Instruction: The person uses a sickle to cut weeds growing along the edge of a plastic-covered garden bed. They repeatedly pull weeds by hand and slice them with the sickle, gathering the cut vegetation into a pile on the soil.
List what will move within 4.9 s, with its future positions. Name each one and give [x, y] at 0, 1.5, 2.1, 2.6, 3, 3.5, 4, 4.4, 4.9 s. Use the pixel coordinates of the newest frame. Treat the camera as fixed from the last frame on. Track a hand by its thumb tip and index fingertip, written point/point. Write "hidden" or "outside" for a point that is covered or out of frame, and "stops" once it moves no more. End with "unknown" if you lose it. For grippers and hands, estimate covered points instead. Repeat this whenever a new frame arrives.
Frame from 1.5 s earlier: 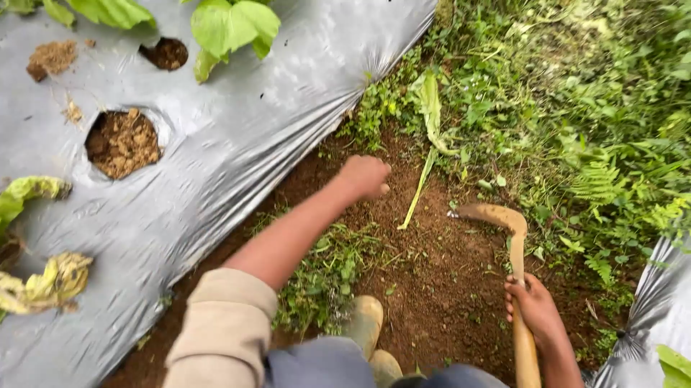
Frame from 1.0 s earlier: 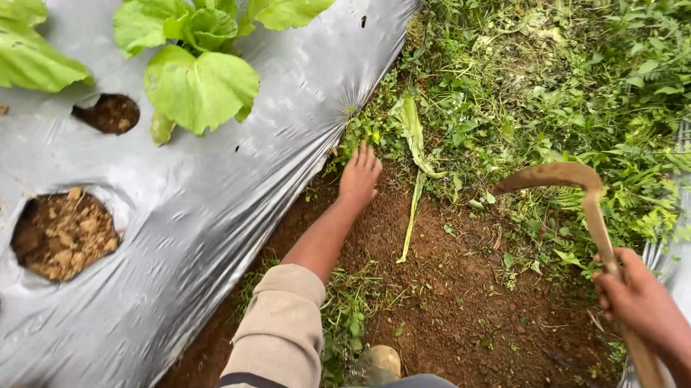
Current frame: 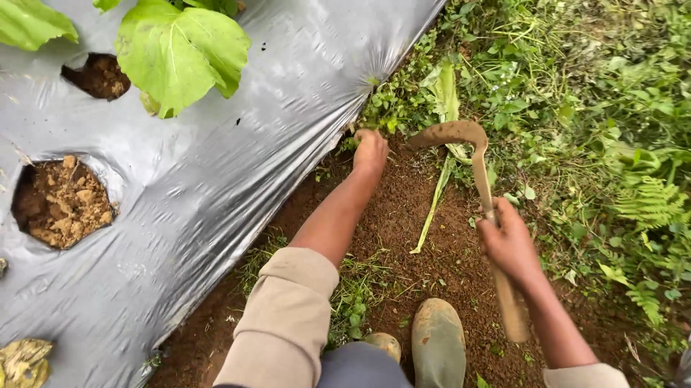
sickle with wooden handle: [485, 196] [451, 184] [425, 208] [422, 221] [408, 223] [442, 207] [443, 205] [434, 202] [416, 204]
small clump of thin weeds: [380, 121] [372, 170] [373, 179] [371, 210] [371, 202] [369, 191] [369, 191] [356, 174] [352, 180]
left hand: [368, 148]/[362, 148] [363, 191]/[363, 200] [361, 201]/[358, 211] [360, 227]/[352, 232] [355, 210]/[355, 199] [348, 190]/[353, 163] [349, 188]/[349, 180] [343, 184]/[335, 190] [331, 199]/[329, 203]
right hand: [482, 224]/[478, 212] [438, 210]/[433, 205] [421, 227]/[418, 223] [425, 242]/[419, 241] [412, 241]/[406, 235] [440, 235]/[435, 229] [441, 235]/[437, 224] [428, 231]/[424, 226] [416, 237]/[412, 234]

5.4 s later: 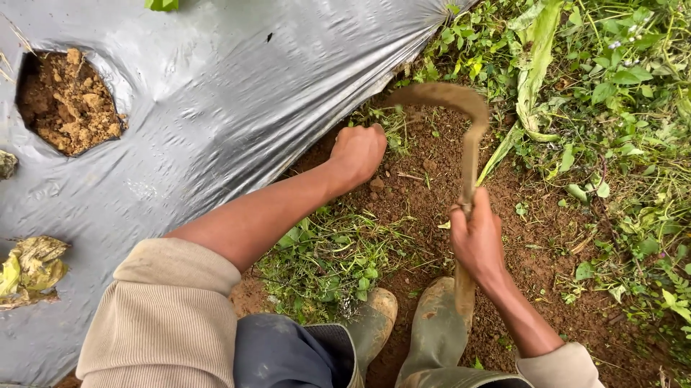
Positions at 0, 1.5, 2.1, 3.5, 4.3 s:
sickle with wooden handle: [469, 176] [460, 155] [460, 160] [450, 160] [457, 144]
small clump of thin weeds: [392, 129] [394, 142] [399, 149] [394, 127] [396, 138]
left hand: [374, 151]/[372, 144] [369, 133]/[377, 142] [376, 141]/[383, 150] [378, 144]/[383, 154] [373, 138]/[374, 140]
right hand: [462, 212]/[457, 204] [473, 170]/[480, 170] [484, 172]/[486, 174] [467, 158]/[483, 163] [480, 160]/[489, 165]

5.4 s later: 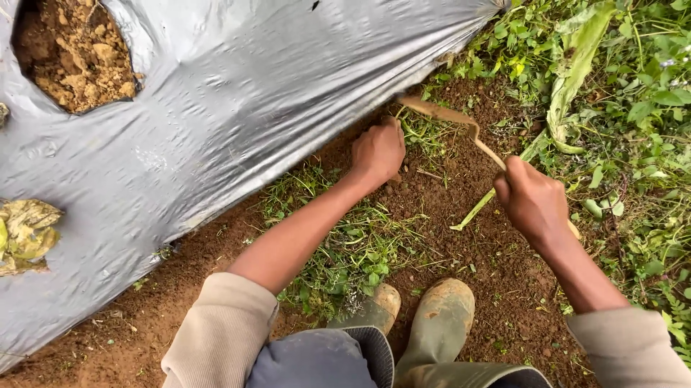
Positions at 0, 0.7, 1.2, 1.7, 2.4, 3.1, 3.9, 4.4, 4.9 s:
sickle with wooden handle: [490, 152] [495, 152] [501, 170] [472, 159] [486, 165] [479, 160] [490, 160] [476, 172] [489, 174]
left hand: [398, 130]/[400, 139] [399, 131]/[400, 136] [400, 137]/[399, 145] [401, 139]/[396, 143] [401, 139]/[400, 149] [399, 141]/[397, 150] [381, 147]/[382, 153] [393, 127]/[389, 143] [390, 145]/[382, 151]
right hand: [507, 172]/[508, 183] [509, 171]/[513, 183] [498, 176]/[498, 179] [491, 179]/[493, 180] [499, 183]/[501, 188] [488, 182]/[489, 180] [489, 192]/[482, 184] [471, 202]/[467, 204] [484, 206]/[478, 189]

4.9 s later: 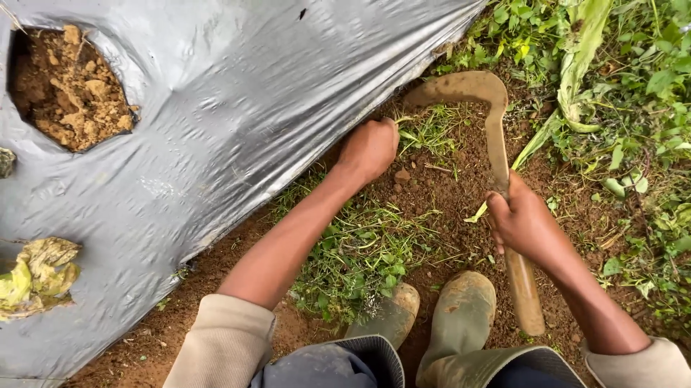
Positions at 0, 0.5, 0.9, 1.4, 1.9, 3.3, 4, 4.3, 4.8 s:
sickle with wooden handle: [499, 167] [589, 223] [502, 176] [513, 176] [522, 176] [484, 175] [494, 178] stops
small clump of thin weeds: [428, 131] [428, 129] [424, 135] [425, 135] [427, 133] [427, 146] [428, 149] stops
left hand: [393, 145]/[386, 152] [394, 137]/[387, 148] [393, 148]/[385, 147] [387, 153]/[385, 149] [391, 152]/[386, 147] [392, 168]/[389, 169] [393, 166]/[388, 167] [398, 164]/[388, 137] [403, 155]/[385, 131]
right hand: [496, 200]/[488, 183] [570, 258]/[564, 264] [496, 209]/[494, 212] [502, 208]/[500, 210] [496, 200]/[493, 198] [489, 211]/[488, 212] [499, 214]/[500, 212] [501, 208]/[494, 202] [495, 211]/[489, 212]

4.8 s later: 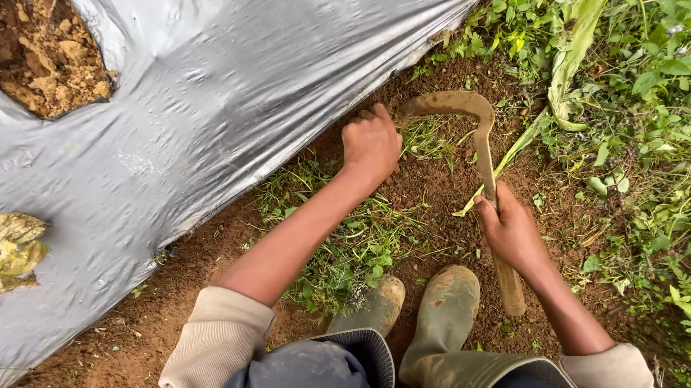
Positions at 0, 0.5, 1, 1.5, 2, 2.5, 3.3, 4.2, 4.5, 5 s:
sickle with wooden handle: [487, 172] [495, 167] [526, 163] [536, 153] [483, 163] [498, 158] [496, 186] [519, 158] [540, 167] [528, 168]
small clump of thin weeds: [424, 137] [420, 132] [418, 134] [420, 133] [420, 135] [418, 132] [418, 152] hidden hidden hidden
left hand: [394, 144]/[377, 118] [386, 153]/[380, 153] [386, 153]/[383, 166] [390, 153]/[385, 168] [391, 155]/[382, 170] [388, 155]/[381, 171] [381, 179]/[367, 185] [399, 165]/[408, 147] [396, 118]/[412, 111] [396, 104]/[401, 113]
right hand: [483, 203]/[477, 205] [492, 198]/[491, 206] [508, 193]/[503, 198] [503, 182]/[495, 182] [488, 187]/[481, 192] [493, 189]/[485, 195] [494, 205]/[480, 219] [511, 183]/[504, 178] [531, 189]/[525, 183] [520, 187]/[515, 192]

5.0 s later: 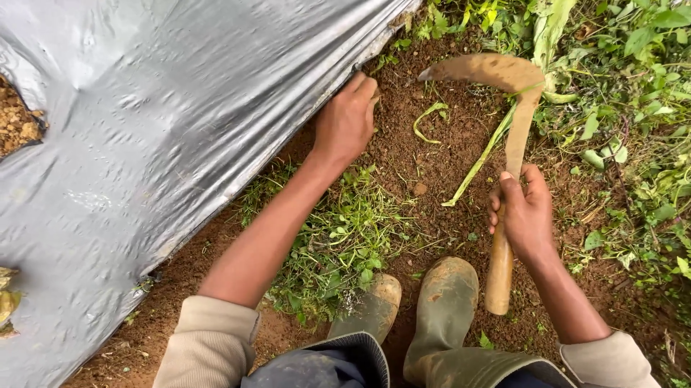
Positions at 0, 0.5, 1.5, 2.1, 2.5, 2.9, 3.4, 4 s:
sickle with wooden handle: [515, 153] [480, 158] [431, 225] [451, 222] [446, 235] [598, 163] [474, 231] [642, 187]
long wilted leaf with stalk: [543, 63] [543, 63] [543, 63] [543, 63] [543, 63] [543, 63] [414, 144] [403, 164]
left hand: [366, 100]/[373, 109] [363, 127]/[367, 127] [366, 190]/[377, 159] [397, 219]/[395, 184] [397, 224]/[393, 200] [389, 225]/[386, 204] [406, 219]/[413, 189] [397, 215]/[389, 191]
right hand: [508, 174]/[503, 180] [468, 189]/[467, 179] [443, 250]/[433, 240] [458, 244]/[460, 230] [457, 260]/[454, 237] [583, 181]/[583, 169] [478, 255]/[474, 241] [611, 206]/[614, 197]

